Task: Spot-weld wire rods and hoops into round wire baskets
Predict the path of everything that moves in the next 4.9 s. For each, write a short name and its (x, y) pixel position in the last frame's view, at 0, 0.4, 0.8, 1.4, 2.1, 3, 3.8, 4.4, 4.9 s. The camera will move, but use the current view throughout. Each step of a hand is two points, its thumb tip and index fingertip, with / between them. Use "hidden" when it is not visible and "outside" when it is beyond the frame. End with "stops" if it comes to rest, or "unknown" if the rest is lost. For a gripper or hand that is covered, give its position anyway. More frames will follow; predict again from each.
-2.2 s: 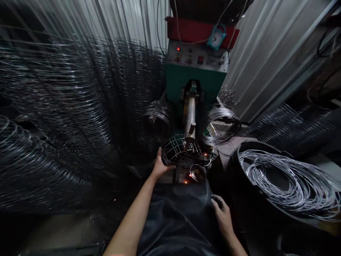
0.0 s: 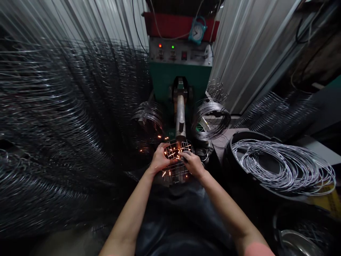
small metal pliers: (183, 156) (199, 188) (201, 195) (203, 213) (206, 176) hidden hidden hidden hidden
left hand: (176, 160)/(171, 145) (173, 154)/(167, 141) (174, 152)/(167, 141) (175, 168)/(170, 150) (175, 168)/(170, 150) (173, 153)/(167, 139) (175, 167)/(171, 148) (171, 163)/(170, 145) (172, 139)/(170, 141)
right hand: (182, 159)/(178, 154) (196, 186)/(194, 185) (197, 197)/(196, 199) (200, 213)/(198, 216) (201, 174)/(199, 174) (201, 142)/(199, 143) (189, 141)/(188, 142) (183, 144)/(183, 147) (182, 140)/(183, 143)

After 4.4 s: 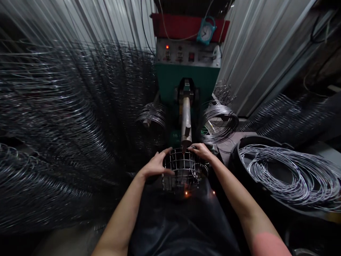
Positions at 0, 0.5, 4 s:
left hand: (175, 167)/(174, 148) (177, 142)/(175, 145) (90, 252)/(109, 221)
right hand: (188, 148)/(188, 151) (187, 143)/(188, 146) (203, 221)/(201, 216)

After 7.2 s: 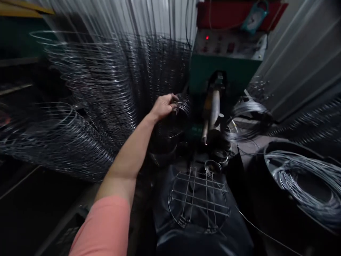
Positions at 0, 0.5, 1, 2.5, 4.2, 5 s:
round wire basket: (198, 201) (201, 206) (198, 203) (193, 205) (200, 210) (200, 208)
wire hoop: (175, 114) (201, 195) (197, 200) (191, 205) (198, 204) (198, 205)
left hand: (176, 106)/(178, 101) (169, 174)/(168, 172) (173, 189)/(173, 179) (166, 219)/(168, 183) (174, 184)/(171, 174) (174, 190)/(174, 178)

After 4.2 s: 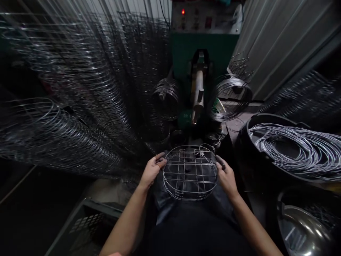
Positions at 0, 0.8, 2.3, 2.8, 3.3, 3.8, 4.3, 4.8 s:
wire hoop: hidden hidden hidden (230, 106) (238, 113) (247, 114) (227, 135) (190, 170)

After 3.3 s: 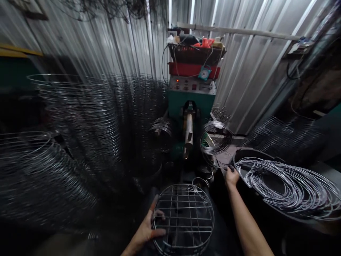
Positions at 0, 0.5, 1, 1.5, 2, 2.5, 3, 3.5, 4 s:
wire hoop: (222, 148) (229, 150) (213, 171) (181, 213) (181, 213) (180, 215) (179, 218) (180, 216) hidden
left hand: (162, 230)/(154, 196) (160, 227)/(154, 198) (146, 213)/(155, 199) (147, 204)/(155, 201) (157, 207)/(158, 199) (154, 213)/(157, 205) (156, 242)/(154, 205) (159, 196)/(160, 175) (193, 193)/(194, 195)
right hand: (227, 164)/(227, 166) (252, 157)/(251, 155) (248, 169)/(245, 162) (210, 210)/(207, 203) (208, 210)/(205, 202) (208, 216)/(205, 206) (204, 242)/(206, 207) (218, 198)/(217, 193) (221, 197)/(219, 197)

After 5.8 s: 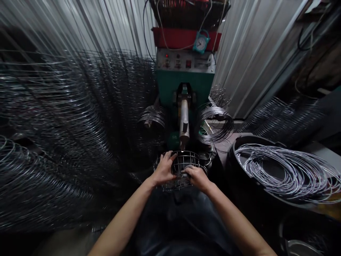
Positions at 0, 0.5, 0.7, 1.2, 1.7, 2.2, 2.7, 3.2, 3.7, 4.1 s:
round wire basket: (178, 171) (177, 166) (177, 163) (179, 156) (176, 151) (178, 173) (179, 173) (185, 175) (183, 169) (180, 165)
small metal pliers: (186, 174) (184, 166) (187, 158) (207, 187) (212, 193) (214, 194) (201, 189) (191, 180) (188, 173) (186, 167)
left hand: (179, 176)/(177, 154) (178, 168)/(177, 148) (179, 163)/(176, 145) (179, 156)/(175, 139) (166, 163)/(156, 146) (168, 184)/(163, 163) (175, 185)/(174, 163) (177, 185)/(176, 162) (176, 178)/(175, 156) (175, 172)/(174, 152)
right hand: (187, 176)/(181, 173) (184, 165)/(181, 164) (184, 161)/(182, 157) (204, 182)/(204, 180) (211, 193)/(212, 193) (213, 190)/(213, 189) (206, 199)/(198, 194) (190, 184)/(183, 179) (191, 177)/(183, 175) (187, 170)/(181, 167)

